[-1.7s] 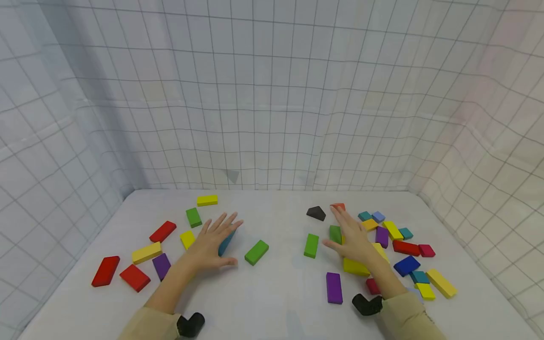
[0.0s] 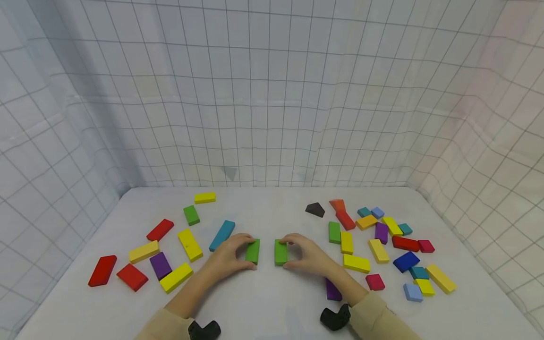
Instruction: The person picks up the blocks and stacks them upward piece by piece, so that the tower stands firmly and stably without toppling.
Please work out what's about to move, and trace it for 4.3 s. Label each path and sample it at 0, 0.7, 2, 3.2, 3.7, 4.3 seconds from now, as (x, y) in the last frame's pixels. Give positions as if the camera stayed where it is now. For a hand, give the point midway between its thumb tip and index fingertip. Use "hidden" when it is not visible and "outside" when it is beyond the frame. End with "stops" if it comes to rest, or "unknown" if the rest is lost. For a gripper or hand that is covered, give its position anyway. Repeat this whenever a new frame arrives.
green block: (280, 251) (262, 257) stops
purple block: (333, 290) (333, 290) (333, 290) (315, 267) (280, 253) (274, 255)
green block: (334, 232) (334, 232) (334, 232) (329, 233) (302, 250) (287, 255)
left hand: (247, 254) (244, 259) (293, 272) (308, 268) (274, 254) (267, 256)
right hand: (273, 253) (255, 258) (321, 223) (318, 233) (292, 249) (276, 254)

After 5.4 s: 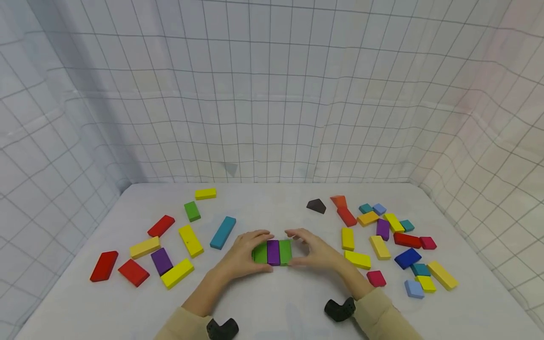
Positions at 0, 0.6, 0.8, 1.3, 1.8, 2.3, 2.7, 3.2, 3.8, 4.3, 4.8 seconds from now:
yellow block: (358, 260) (358, 260) (356, 259) (332, 248) (267, 229) (256, 232) stops
yellow block: (348, 238) (348, 238) (348, 238) (348, 238) (348, 238) (348, 238) (348, 238) (348, 238) (348, 238) (341, 238) (312, 228)
left hand: (264, 252) (239, 258) stops
right hand: (280, 246) (347, 255) (350, 258) (325, 248) (262, 230) (250, 230) (250, 232) (250, 232) (316, 226) (335, 235) (309, 230)

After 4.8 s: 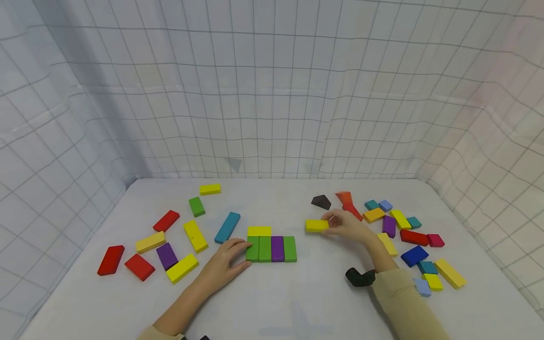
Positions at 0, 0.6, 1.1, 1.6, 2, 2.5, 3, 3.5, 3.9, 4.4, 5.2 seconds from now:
yellow block: (317, 226) (287, 227) (283, 230) stops
pale yellow block: (388, 244) (388, 244) (388, 244) (388, 244) (388, 244) (388, 244) (384, 244) (361, 242) (288, 263) (259, 268) (259, 267)
right hand: (313, 227) (284, 226) (280, 228) (280, 229) (314, 218) (374, 242) (377, 249) (356, 245) (286, 265) (256, 270) (256, 267)

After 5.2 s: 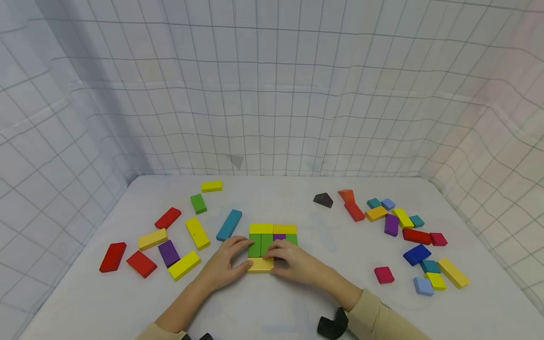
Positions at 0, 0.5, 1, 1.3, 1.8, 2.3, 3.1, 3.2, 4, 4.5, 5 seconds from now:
red block: (354, 211) (354, 211) (354, 211) (346, 209) (293, 261) (288, 266) stops
purple block: (391, 225) (391, 225) (391, 225) (391, 225) (391, 225) (391, 225) (391, 225) (391, 225) (391, 224) (391, 224) (329, 221)
right hand: (258, 265) (327, 209) (345, 212) (338, 212) (289, 261) (282, 270) (280, 265) (279, 265) (375, 217) (380, 224) (319, 223)

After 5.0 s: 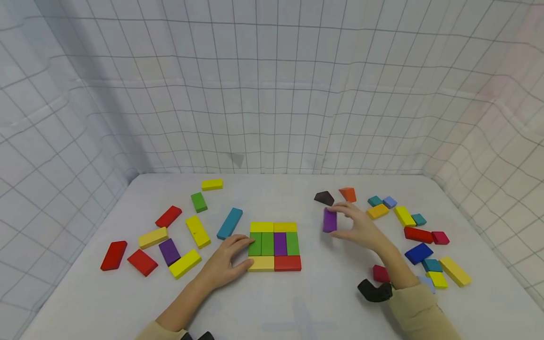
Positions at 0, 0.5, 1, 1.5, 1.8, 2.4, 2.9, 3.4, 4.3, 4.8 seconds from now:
purple block: (330, 220) (268, 241) (262, 243) stops
orange-yellow block: (377, 212) (377, 212) (377, 212) (377, 212) (377, 212) (377, 211) (364, 207) (293, 237) (289, 242) (288, 242)
left hand: (246, 251) (246, 251) (245, 250) (248, 250) (248, 250) (249, 248) (254, 247) (255, 246) (240, 233) (222, 229)
right hand: (320, 222) (258, 242) (251, 245) (252, 241) (303, 206) (364, 210) (351, 208) (284, 238) (279, 244) (280, 244)

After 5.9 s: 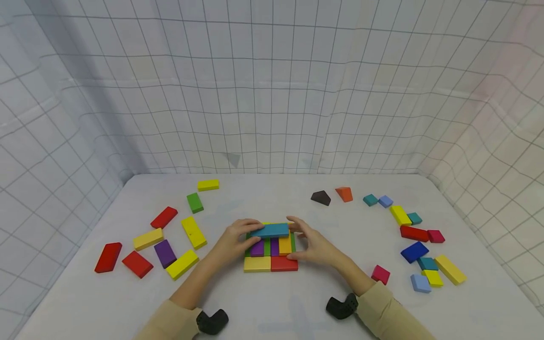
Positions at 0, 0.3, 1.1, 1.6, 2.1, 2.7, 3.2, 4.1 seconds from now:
long yellow block: (194, 232) (194, 232) (194, 232) (194, 232) (194, 232) (194, 232) (197, 234) (241, 233)
left hand: (254, 233) (256, 234) (252, 233) (249, 233) (249, 234) (211, 221) (184, 229) (224, 235)

